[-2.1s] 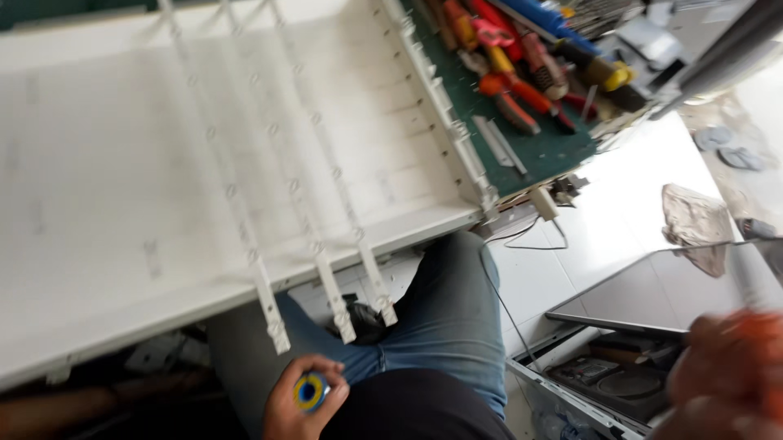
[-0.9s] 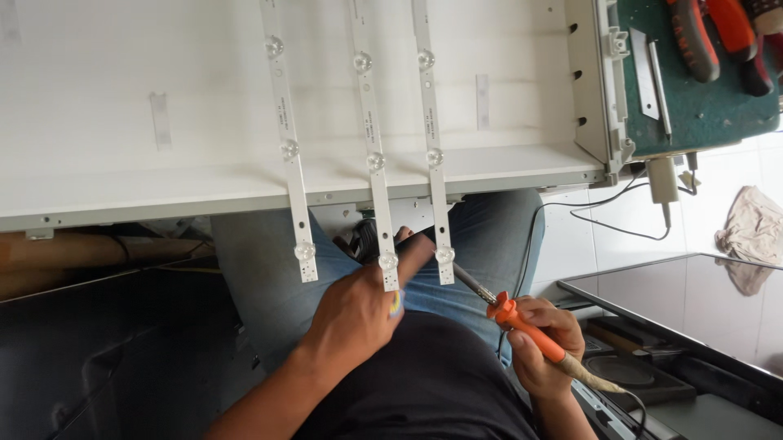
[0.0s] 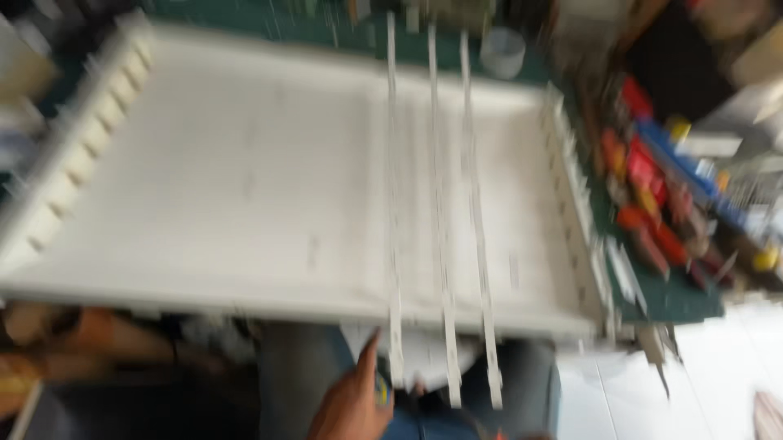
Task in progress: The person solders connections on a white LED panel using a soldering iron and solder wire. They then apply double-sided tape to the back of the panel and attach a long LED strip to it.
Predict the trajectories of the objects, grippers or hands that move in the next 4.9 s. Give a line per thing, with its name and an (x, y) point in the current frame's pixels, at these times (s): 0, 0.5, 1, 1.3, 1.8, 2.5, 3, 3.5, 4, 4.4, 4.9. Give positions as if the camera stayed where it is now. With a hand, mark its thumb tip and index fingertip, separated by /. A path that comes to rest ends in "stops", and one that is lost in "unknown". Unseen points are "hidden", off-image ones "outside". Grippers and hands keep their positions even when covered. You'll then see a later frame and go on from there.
orange-handled soldering iron: hidden hidden outside outside outside outside (569, 420) (682, 408) outside (581, 439) (578, 438)
blue and yellow solder wire spool: (383, 392) (376, 420) outside outside (440, 434) (499, 423) outside (449, 423) stops

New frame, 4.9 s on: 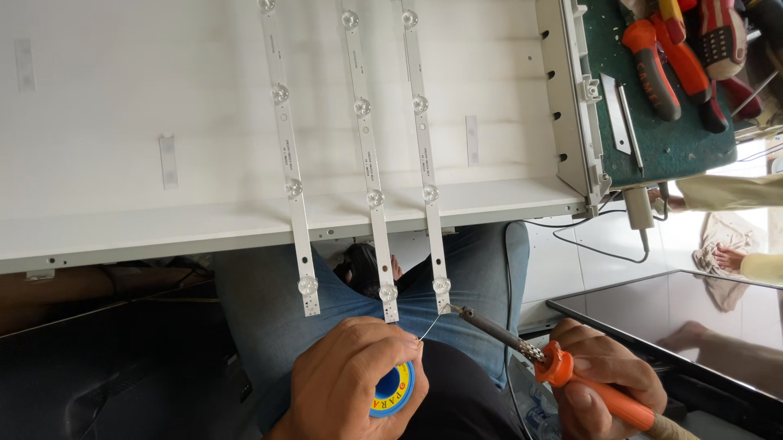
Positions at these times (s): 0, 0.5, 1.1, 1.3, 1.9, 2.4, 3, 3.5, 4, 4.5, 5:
orange-handled soldering iron: (554, 364) (555, 364) (556, 365) (556, 365) (569, 377) (551, 375) (549, 374) (559, 398) (545, 393) (545, 380) (538, 378)
blue and yellow solder wire spool: (388, 386) (390, 385) (394, 389) (396, 388) (384, 391) (392, 390) (395, 389) (375, 396) (378, 394) (399, 389) (395, 387)
left hand: (435, 364)/(411, 355) (440, 368)/(414, 354) (440, 370)/(417, 358) (443, 369)/(417, 359) (430, 364)/(406, 358) (438, 369)/(413, 358) (445, 374)/(417, 357) (419, 362)/(395, 361) (421, 358)/(393, 366) (423, 347)/(411, 369) (419, 345)/(408, 364)
right hand: (576, 394)/(579, 376) (577, 395)/(579, 377) (578, 396)/(579, 378) (578, 396)/(579, 377) (589, 408)/(595, 392) (566, 406)/(572, 389) (565, 403)/(571, 388) (571, 433)/(577, 407) (547, 420)/(563, 403) (554, 410)/(562, 392) (554, 411)/(562, 394)

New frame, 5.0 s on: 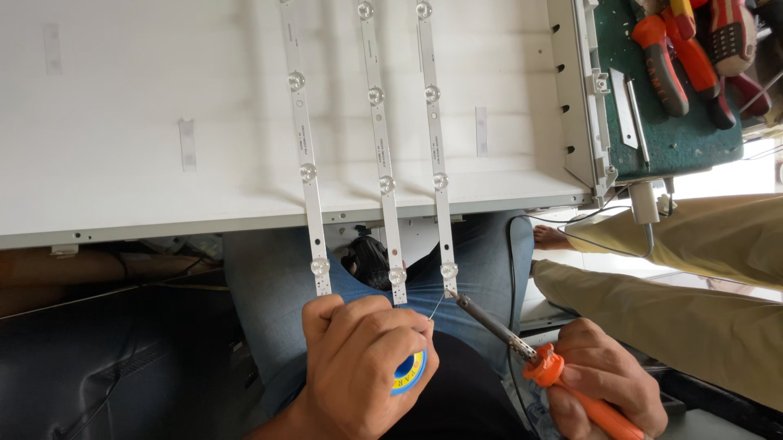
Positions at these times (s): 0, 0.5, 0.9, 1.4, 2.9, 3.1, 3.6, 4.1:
orange-handled soldering iron: (544, 365) (569, 388) (519, 383) (530, 369) (509, 357) (510, 356) (510, 361) (512, 368)
blue and yellow solder wire spool: (406, 368) (393, 372) (372, 373) (363, 376) (362, 366) stops
left hand: (429, 329)/(419, 346) (419, 331)/(406, 351) (403, 331)/(386, 357) (392, 338)/(375, 357) (392, 328)/(374, 345) (391, 327)/(373, 346) (385, 330)/(364, 348) (384, 329)/(367, 346)
right hand: (559, 398)/(568, 382) (589, 419)/(597, 407) (516, 392)/(523, 382) (550, 408)/(554, 380) (525, 389)/(529, 369) (528, 390)/(533, 370) (541, 402)/(537, 385) (523, 404)/(532, 387)

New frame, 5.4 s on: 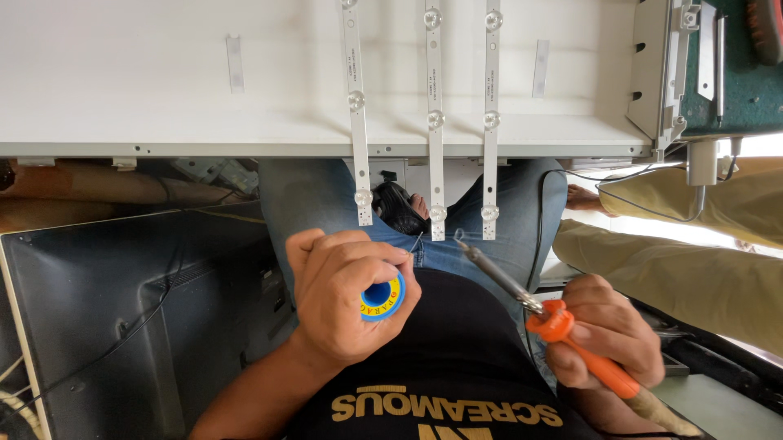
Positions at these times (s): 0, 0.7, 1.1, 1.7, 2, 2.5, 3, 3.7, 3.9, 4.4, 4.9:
orange-handled soldering iron: (551, 321) (537, 313) (527, 309) (526, 308) (556, 333) (582, 350) (521, 331) (588, 317) (578, 310) (541, 312) (537, 309)
blue and yellow solder wire spool: (379, 295) (392, 293) (397, 295) (391, 295) (374, 299) (373, 329) (418, 360) (344, 321) (360, 314) (378, 296) (379, 296)
left hand: (410, 264)/(392, 281) (420, 268)/(407, 278) (421, 264)/(409, 277) (419, 267)/(403, 278) (408, 268)/(387, 288) (418, 307)/(383, 328) (463, 375)/(449, 350) (398, 310)/(365, 316) (409, 299)/(380, 306) (421, 276)/(396, 287) (420, 276)/(396, 285)
right hand: (564, 356)/(573, 339) (549, 343)/(557, 325) (541, 337)/(549, 319) (541, 337)/(548, 318) (579, 364)/(583, 349) (600, 390)/(607, 366) (523, 377)/(490, 349) (596, 365)/(614, 342) (591, 346)/(603, 322) (559, 342)/(562, 323) (554, 337)/(560, 322)

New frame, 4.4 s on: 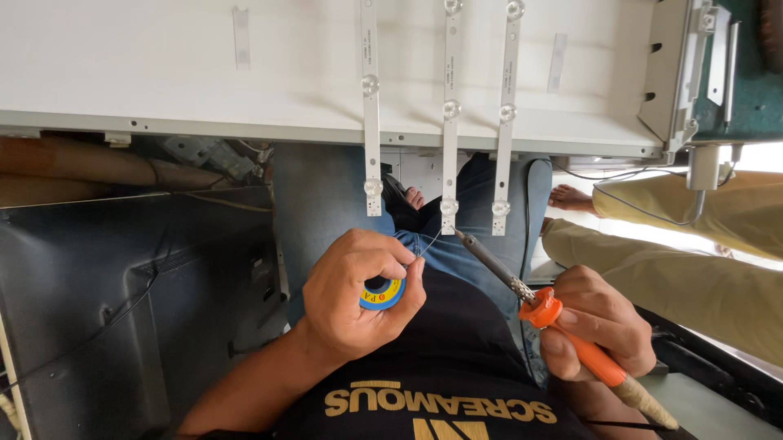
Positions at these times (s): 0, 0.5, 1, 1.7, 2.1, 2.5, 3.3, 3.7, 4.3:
orange-handled soldering iron: (541, 308) (537, 306) (536, 304) (550, 307) (545, 305) (541, 301) (558, 319) (550, 327) (535, 310)
blue and yellow solder wire spool: (380, 287) (381, 287) (382, 285) (383, 290) (391, 286) (394, 282) (371, 288) (390, 287) (396, 282)
left hand: (424, 268)/(400, 279) (423, 268)/(399, 277) (425, 267)/(402, 276) (427, 270)/(398, 283) (433, 267)/(411, 276) (435, 266)/(413, 274) (416, 267)/(384, 279) (433, 269)/(407, 278) (437, 267)/(415, 273)
right hand: (557, 338)/(561, 320) (553, 334)/(559, 318) (551, 332)/(559, 318) (572, 333)/(571, 321) (565, 330)/(568, 318) (560, 329)/(564, 316) (572, 333)/(573, 328) (557, 352)/(565, 338) (543, 338)/(554, 328)

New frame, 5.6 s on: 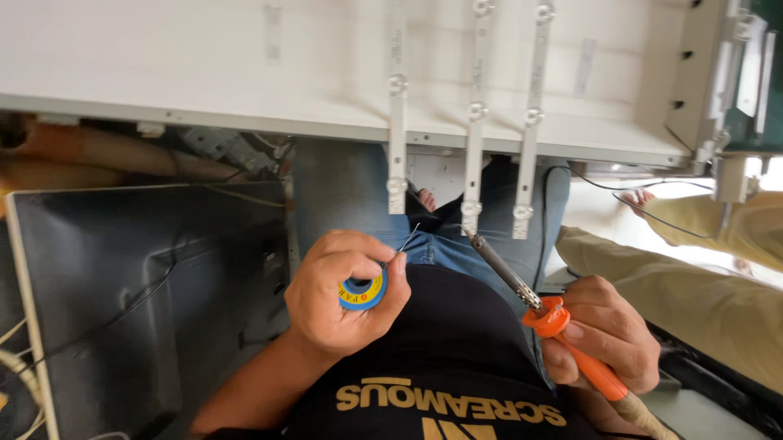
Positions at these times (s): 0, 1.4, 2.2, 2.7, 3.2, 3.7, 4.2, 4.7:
orange-handled soldering iron: (547, 318) (495, 285) (504, 294) (488, 288) (488, 287) (512, 304) (522, 313) (503, 287)
blue and yellow solder wire spool: (361, 286) (354, 264) (343, 263) (349, 261) (351, 258) (334, 262) (323, 261) (353, 257)
left hand: (407, 265)/(373, 278) (395, 243)/(365, 256) (386, 241)/(355, 253) (387, 239)/(359, 250) (389, 237)/(364, 246) (377, 237)/(343, 249) (368, 239)/(335, 249) (392, 236)/(366, 244)
right hand: (556, 352)/(567, 335) (497, 316)/(514, 301) (511, 327)/(525, 311) (490, 316)/(509, 304) (491, 314)/(507, 302) (519, 338)/(529, 318) (532, 328)/(536, 319) (515, 317)/(523, 303)

